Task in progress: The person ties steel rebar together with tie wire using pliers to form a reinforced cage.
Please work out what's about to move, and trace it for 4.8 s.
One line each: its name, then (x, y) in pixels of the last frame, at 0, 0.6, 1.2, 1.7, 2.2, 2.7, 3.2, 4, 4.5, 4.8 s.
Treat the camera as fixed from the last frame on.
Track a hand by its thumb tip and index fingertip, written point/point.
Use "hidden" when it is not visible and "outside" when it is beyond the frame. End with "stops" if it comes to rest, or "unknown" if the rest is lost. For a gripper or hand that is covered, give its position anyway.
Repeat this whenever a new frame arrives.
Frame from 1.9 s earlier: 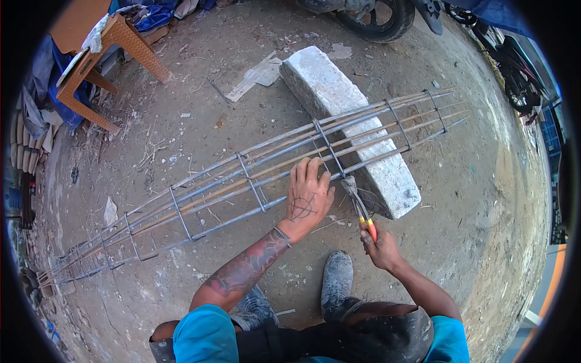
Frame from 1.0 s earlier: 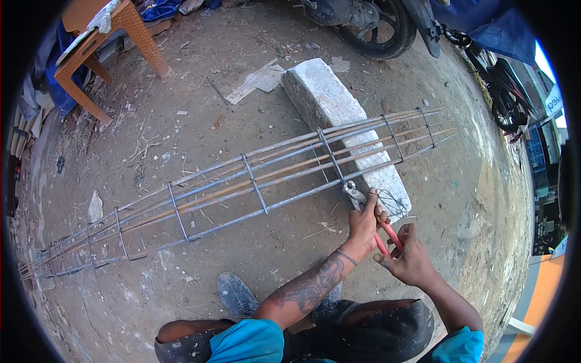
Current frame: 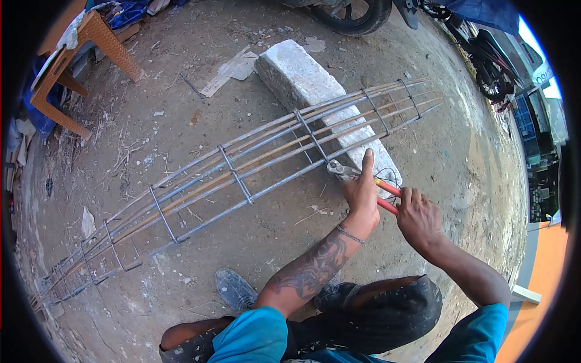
pliers with red-orange handles: (372, 186) (388, 196) (381, 200) (386, 199) (361, 220) (336, 231) (308, 255) (287, 280) stops
coil of thin dark tie wire: (383, 181) (369, 190) (367, 206) (375, 181) (351, 210) (306, 239) (262, 235) (268, 241) (304, 234) (304, 234)
left hand: (358, 155)/(362, 172) (341, 157)/(357, 166) (343, 170)/(359, 171) (344, 163)/(354, 166) (352, 201)/(340, 198) (300, 225)/(307, 231) (254, 223)/(262, 228) (254, 230)/(262, 233) (312, 257)/(300, 249) (304, 253)/(307, 265)
right hand: (404, 203)/(407, 195) (407, 205)/(410, 195) (401, 215)/(411, 194) (393, 222)/(403, 201) (358, 242)/(364, 234) (337, 238)/(326, 223) (350, 252)/(339, 246) (297, 227)/(298, 216) (312, 202)/(304, 201) (303, 204)/(297, 199)

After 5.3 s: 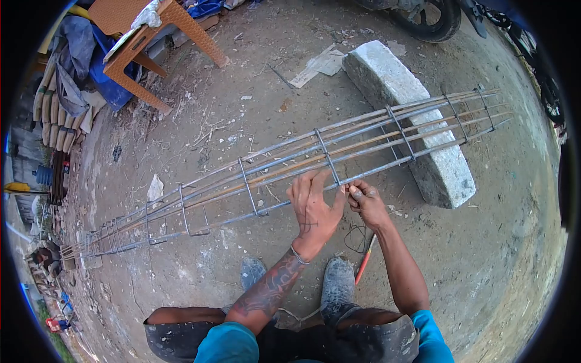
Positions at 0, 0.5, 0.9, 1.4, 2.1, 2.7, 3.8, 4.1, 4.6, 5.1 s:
coil of thin dark tie wire: (357, 234) (350, 242) (347, 240) (338, 239) (344, 234) (348, 230) (341, 218) (354, 226) (362, 207) (355, 223)
left hand: (341, 192)/(331, 177) (340, 188)/(340, 182) (339, 205)/(339, 191) (333, 190)/(325, 183) (337, 177)/(340, 185) (332, 181)/(330, 186) (332, 184)/(330, 181) (334, 188)/(333, 182) (341, 201)/(342, 189) (333, 193)/(335, 185)
right hand: (350, 188)/(345, 188) (343, 188)/(339, 190) (342, 184)/(340, 192) (339, 183)/(341, 190) (340, 182)/(340, 187) (344, 187)/(340, 189) (342, 181)/(342, 181) (341, 183)/(342, 194) (367, 210)/(367, 206) (359, 209)/(357, 204)

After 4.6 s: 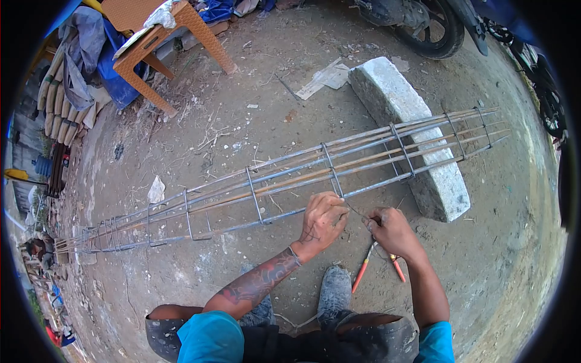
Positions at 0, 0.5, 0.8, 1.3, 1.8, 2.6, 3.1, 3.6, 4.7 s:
coil of thin dark tie wire: (363, 218) (355, 233) (350, 229) (351, 229) (312, 185) (310, 239) (319, 240) (329, 248) (322, 249)
left hand: (344, 212)/(345, 200) (336, 204)/(339, 196) (335, 203)/(340, 198) (348, 212)/(347, 199) (336, 200)/(340, 195) (327, 215)/(341, 202) (332, 223)/(336, 221) (340, 224)/(344, 222) (337, 224)/(343, 221)
right hand: (368, 221)/(368, 217) (359, 220)/(357, 215) (359, 216)/(355, 212) (360, 205)/(354, 218) (341, 200)/(332, 207) (345, 199)/(342, 206) (343, 202)/(347, 210) (380, 226)/(389, 218) (366, 264)/(366, 259)

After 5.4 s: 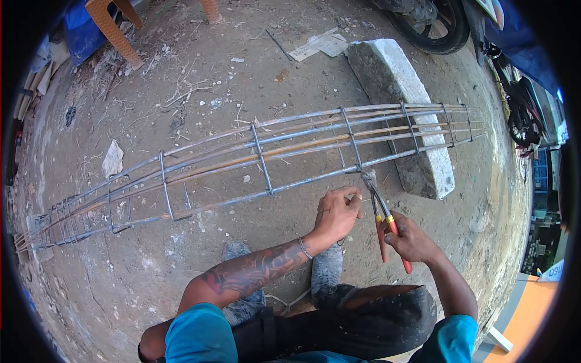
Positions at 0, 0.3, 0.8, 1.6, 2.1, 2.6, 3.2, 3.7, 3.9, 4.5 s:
pliers with red-orange handles: (383, 218) (382, 217) (386, 217) (395, 211) (396, 213) (396, 216) (397, 213) (408, 180) (406, 178) (410, 187)
coil of thin dark tie wire: (345, 231) (346, 233) (350, 232) (401, 171) (375, 197) (376, 215) (399, 183) (400, 160) (397, 158) (392, 164)
left hand: (359, 196)/(357, 194) (361, 195)/(359, 193) (362, 199)/(357, 188) (396, 211)/(395, 205) (403, 214)/(401, 208) (407, 214)/(402, 211) (410, 214)/(406, 211) (427, 182)/(417, 175) (423, 177)/(415, 172) (417, 190)/(414, 186)
right hand: (388, 237)/(387, 231) (388, 236)/(388, 229) (386, 234)/(390, 228) (397, 241)/(401, 237) (398, 244)/(402, 242) (402, 239)/(397, 245) (404, 238)/(418, 221) (428, 188)/(430, 168) (424, 186)/(427, 165) (428, 204)/(437, 183)

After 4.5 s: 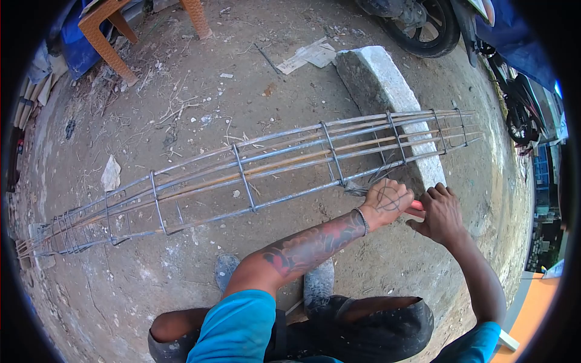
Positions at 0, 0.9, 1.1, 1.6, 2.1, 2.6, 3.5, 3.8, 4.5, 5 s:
pliers with red-orange handles: (394, 201) (382, 223) (383, 221) (383, 233) (385, 223) (379, 223) (381, 229) (380, 230) (380, 227) (368, 247)
coil of thin dark tie wire: (378, 177) (367, 217) (366, 220) (368, 222) (376, 195) (353, 218) (380, 199) (383, 200) (376, 210) (348, 208)
left hand: (404, 202)/(401, 198) (398, 225)/(394, 223) (397, 227)/(394, 223) (397, 229)/(391, 226) (394, 226)/(396, 221) (384, 228)/(386, 220) (383, 235)/(389, 226) (383, 237)/(388, 228) (383, 227)/(386, 222) (356, 248)/(363, 227)
right hand: (416, 216)/(425, 194) (388, 252)/(402, 254) (389, 249)/(403, 247) (394, 251)/(391, 254) (396, 253)/(407, 238) (386, 250)/(398, 238) (386, 244)/(379, 246) (388, 240)/(378, 242) (385, 253)/(387, 244) (369, 265)/(369, 257)

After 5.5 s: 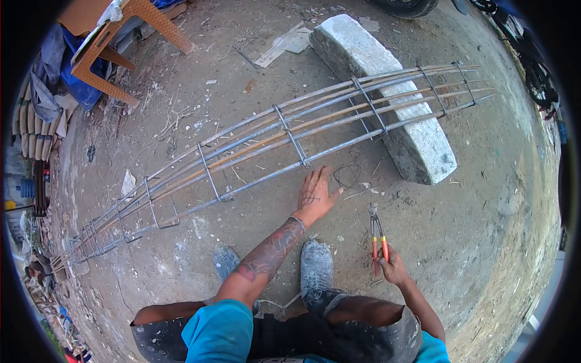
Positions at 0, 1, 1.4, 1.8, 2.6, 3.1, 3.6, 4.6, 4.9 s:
pliers with red-orange handles: (379, 239) (373, 249) stops
coil of thin dark tie wire: (346, 175) (331, 205) (297, 228) (226, 219) (287, 233) (266, 211) (241, 226) (183, 228) (146, 225)
left hand: (338, 191)/(329, 170) (326, 210)/(305, 176) (253, 246)/(314, 202) (204, 209)/(235, 198) (258, 237)/(282, 207) (234, 230)/(244, 196) (215, 217)/(249, 220) (152, 223)/(170, 199) (130, 217)/(137, 205)
right hand: (376, 259)/(377, 250) (367, 189)/(361, 192) (339, 214)/(330, 212) (281, 242)/(277, 238) (362, 212)/(360, 207) (333, 204)/(331, 197) (308, 174)/(303, 164) (236, 206)/(232, 204) (147, 225)/(146, 224)

